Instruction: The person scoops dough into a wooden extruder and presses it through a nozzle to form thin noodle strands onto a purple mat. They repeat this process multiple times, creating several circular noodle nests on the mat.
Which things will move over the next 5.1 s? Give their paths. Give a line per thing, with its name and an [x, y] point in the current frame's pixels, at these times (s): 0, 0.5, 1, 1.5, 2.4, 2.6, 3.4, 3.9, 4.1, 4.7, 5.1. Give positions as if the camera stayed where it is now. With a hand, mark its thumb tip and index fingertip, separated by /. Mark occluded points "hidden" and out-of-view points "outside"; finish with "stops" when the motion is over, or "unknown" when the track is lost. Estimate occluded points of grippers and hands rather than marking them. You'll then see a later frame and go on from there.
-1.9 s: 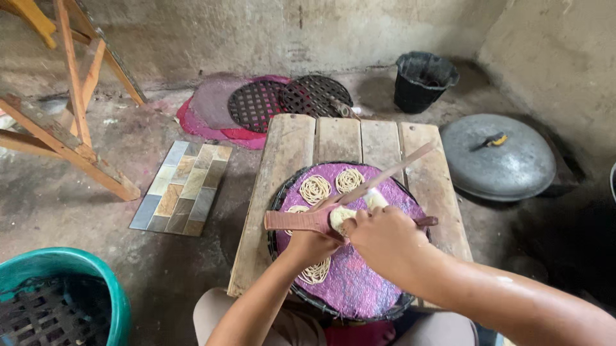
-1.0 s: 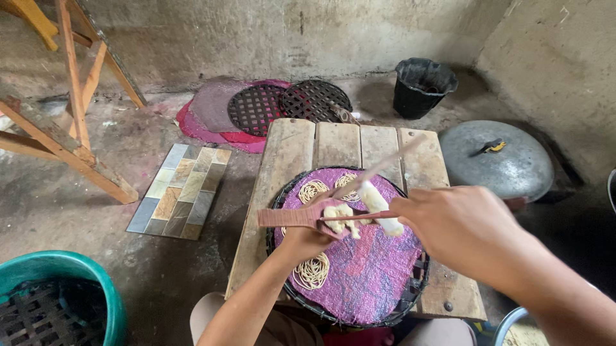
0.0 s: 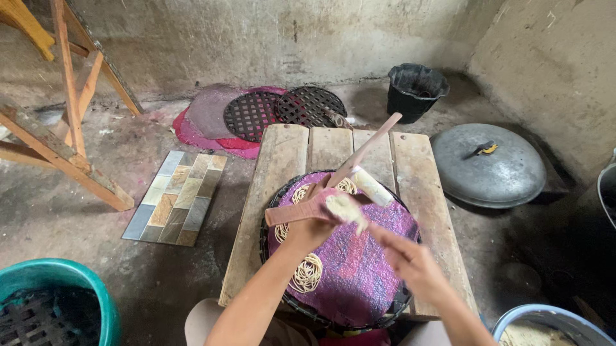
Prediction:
wooden extruder handle with barrel and green nozzle: [318, 209] [328, 198] [377, 273] [332, 279] [334, 222] [319, 211] [336, 208] [338, 194] [349, 183] [349, 268] [352, 262]
wooden extruder handle with white plunger: [352, 168] [354, 164] [442, 248] [367, 297] [362, 207] [345, 203] [356, 194] [364, 189] [375, 183] [376, 255] [380, 253]
thin wooden dough spatula: [368, 227] [472, 252] outside stops
left hand: [348, 218]/[346, 193] [345, 213]/[342, 200] [390, 302]/[410, 294] [373, 299]/[368, 277] [274, 173]/[286, 172] [262, 167]/[273, 167] [280, 163]/[288, 163] [316, 192]/[328, 198] [323, 207]/[317, 189] [277, 209]/[302, 214] [281, 210]/[302, 221]
right hand: [387, 252]/[378, 226] [488, 290]/[492, 273] [482, 233]/[433, 203] [386, 314]/[371, 294] [392, 215]/[390, 249] [370, 214]/[382, 249] [379, 202]/[380, 224] [386, 198]/[389, 220] [396, 195]/[392, 213] [404, 262]/[414, 301] [399, 259]/[415, 289]

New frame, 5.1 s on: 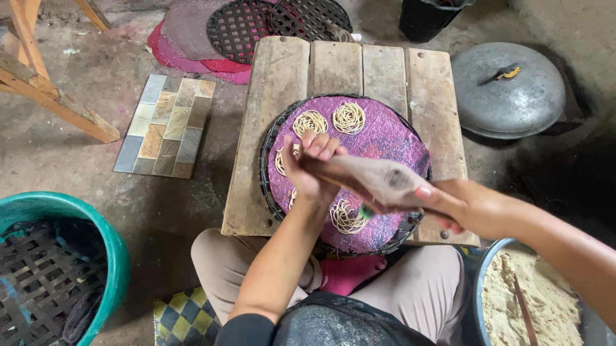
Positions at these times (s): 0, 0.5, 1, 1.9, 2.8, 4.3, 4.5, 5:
wooden extruder handle with barrel and green nozzle: [358, 190] [366, 187] [372, 176] [362, 164] [384, 155] [465, 169] [426, 171] [308, 300]
wooden extruder handle with white plunger: [390, 181] [395, 173] [401, 171] [383, 151] [409, 143] [495, 163] [460, 169] [396, 306]
round woven tray lined with purple mat: [346, 159] [346, 159] [346, 159] [346, 159] [346, 159] [351, 173] [350, 179] [341, 185]
left hand: [280, 134]/[304, 146] [291, 130]/[311, 140] [342, 171]/[346, 166] [297, 104]/[316, 116] [358, 135]/[369, 147] [273, 164]/[267, 132] [312, 148]/[311, 102] [363, 309]/[361, 298]
right hand: [412, 188]/[423, 217] [419, 185]/[427, 207] [430, 186]/[422, 205] [407, 160]/[417, 181] [436, 153]/[427, 165] [514, 209]/[466, 208] [464, 214]/[451, 212] [415, 316]/[422, 291]

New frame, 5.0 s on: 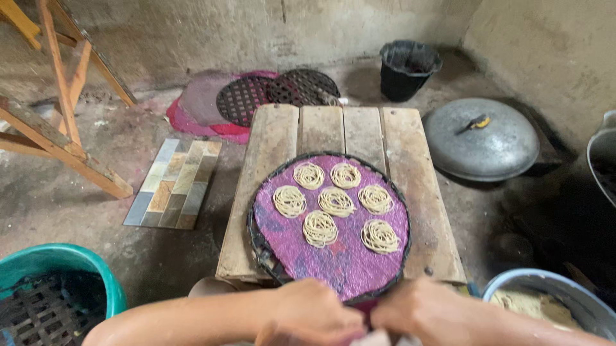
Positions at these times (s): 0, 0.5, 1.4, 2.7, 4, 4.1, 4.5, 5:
wooden extruder handle with barrel and green nozzle: [294, 336] [272, 233] [344, 229] [414, 319] [523, 310] [525, 321] [521, 316] [526, 303]
wooden extruder handle with white plunger: [377, 339] [391, 290] [379, 172] [486, 287] [587, 316] [611, 337] [592, 328] [589, 302]
left hand: [347, 344]/[346, 334] [271, 271]/[290, 264] [374, 230]/[358, 202] [416, 304]/[432, 305] [556, 344]/[550, 318] outside/[569, 330] [551, 342]/[549, 319] [554, 322]/[550, 301]
right hand: outside/[401, 322] [436, 277]/[432, 265] [398, 248]/[394, 229] outside/[551, 342] outside outside outside outside

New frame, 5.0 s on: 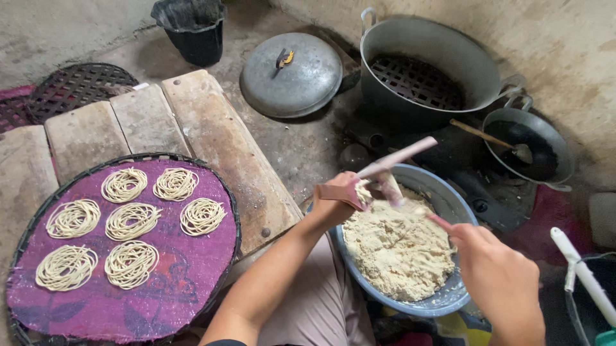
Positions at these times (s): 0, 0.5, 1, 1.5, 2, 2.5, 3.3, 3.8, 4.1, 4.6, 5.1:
wooden extruder handle with barrel and green nozzle: [348, 195] [365, 189] [297, 150] [128, 273] [38, 312] [126, 196] [71, 288] [87, 266] [95, 247] [102, 236] [132, 226]
wooden extruder handle with white plunger: [381, 169] [390, 147] [331, 96] [154, 189] [18, 331] [179, 172] [109, 239] [122, 230] [127, 213] [129, 206] [162, 200]
thin wooden dough spatula: [433, 218] [403, 209] [367, 229] stops
round woven tray lined with purple mat: [123, 250] [123, 250] [123, 250] [123, 250] [123, 250] [110, 240] [67, 245] stops
left hand: [369, 198]/[362, 183] [372, 181]/[365, 164] [322, 170]/[323, 162] [157, 298]/[158, 256] [137, 302]/[130, 277] [90, 331]/[63, 308] outside outside outside outside [85, 242]/[126, 226]
right hand: [444, 239]/[440, 228] [402, 244]/[402, 219] [386, 204]/[392, 176] [163, 174]/[139, 118] [79, 318]/outside [194, 257]/[180, 238] [171, 231]/[190, 272] [167, 225]/[215, 250] [167, 213]/[223, 235] [172, 206]/[222, 222] [186, 204]/[217, 219]

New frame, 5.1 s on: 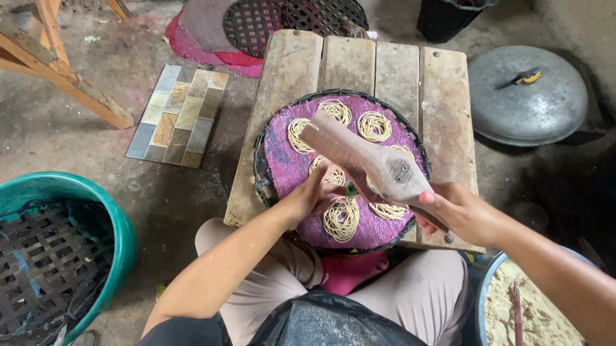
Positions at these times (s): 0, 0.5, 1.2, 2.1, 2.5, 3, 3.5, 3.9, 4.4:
wooden extruder handle with barrel and green nozzle: [358, 175] [420, 168] [320, 180] [304, 170] [314, 160] [374, 127] [587, 169] [576, 210] [435, 103]
wooden extruder handle with white plunger: [395, 171] [471, 164] [355, 163] [330, 151] [345, 147] [408, 125] hidden hidden hidden
left hand: [325, 165]/[337, 164] [284, 228]/[291, 213] [215, 117]/[261, 110] [206, 116]/[240, 128] [263, 122]/[302, 129] [311, 203]/[296, 164] [450, 232]/[469, 221] [347, 190]/[356, 154] outside
right hand: [421, 192]/[422, 215] [501, 199]/[444, 207] [384, 169]/[388, 212] [356, 157]/[383, 186] [369, 156]/[382, 178] [434, 158]/[407, 162] outside/[564, 228] outside/[566, 217] [492, 140]/[463, 148]

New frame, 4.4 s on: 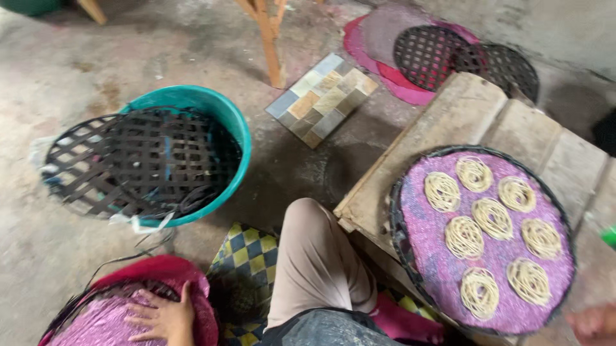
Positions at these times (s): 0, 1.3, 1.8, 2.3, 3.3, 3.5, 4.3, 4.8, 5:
wooden extruder handle with barrel and green nozzle: [609, 236] outside [563, 290] [444, 234] [469, 224] [469, 224] [468, 273] [447, 333] [467, 246]
wooden extruder handle with white plunger: hidden outside outside [483, 237] [508, 231] [511, 235] [501, 335] outside outside
round pink-purple woven mat: [116, 319] [493, 240] [504, 258] stops
left hand: [185, 277]/[127, 288] [483, 327]/[524, 341] [518, 242]/[521, 191] [389, 144]/[412, 171] [428, 147]/[454, 168] [442, 189]/[455, 221] outside outside [452, 284]/[458, 291]
right hand: outside outside outside [509, 261]/[501, 283] [540, 257]/[536, 280] [546, 262]/[537, 281] outside outside outside

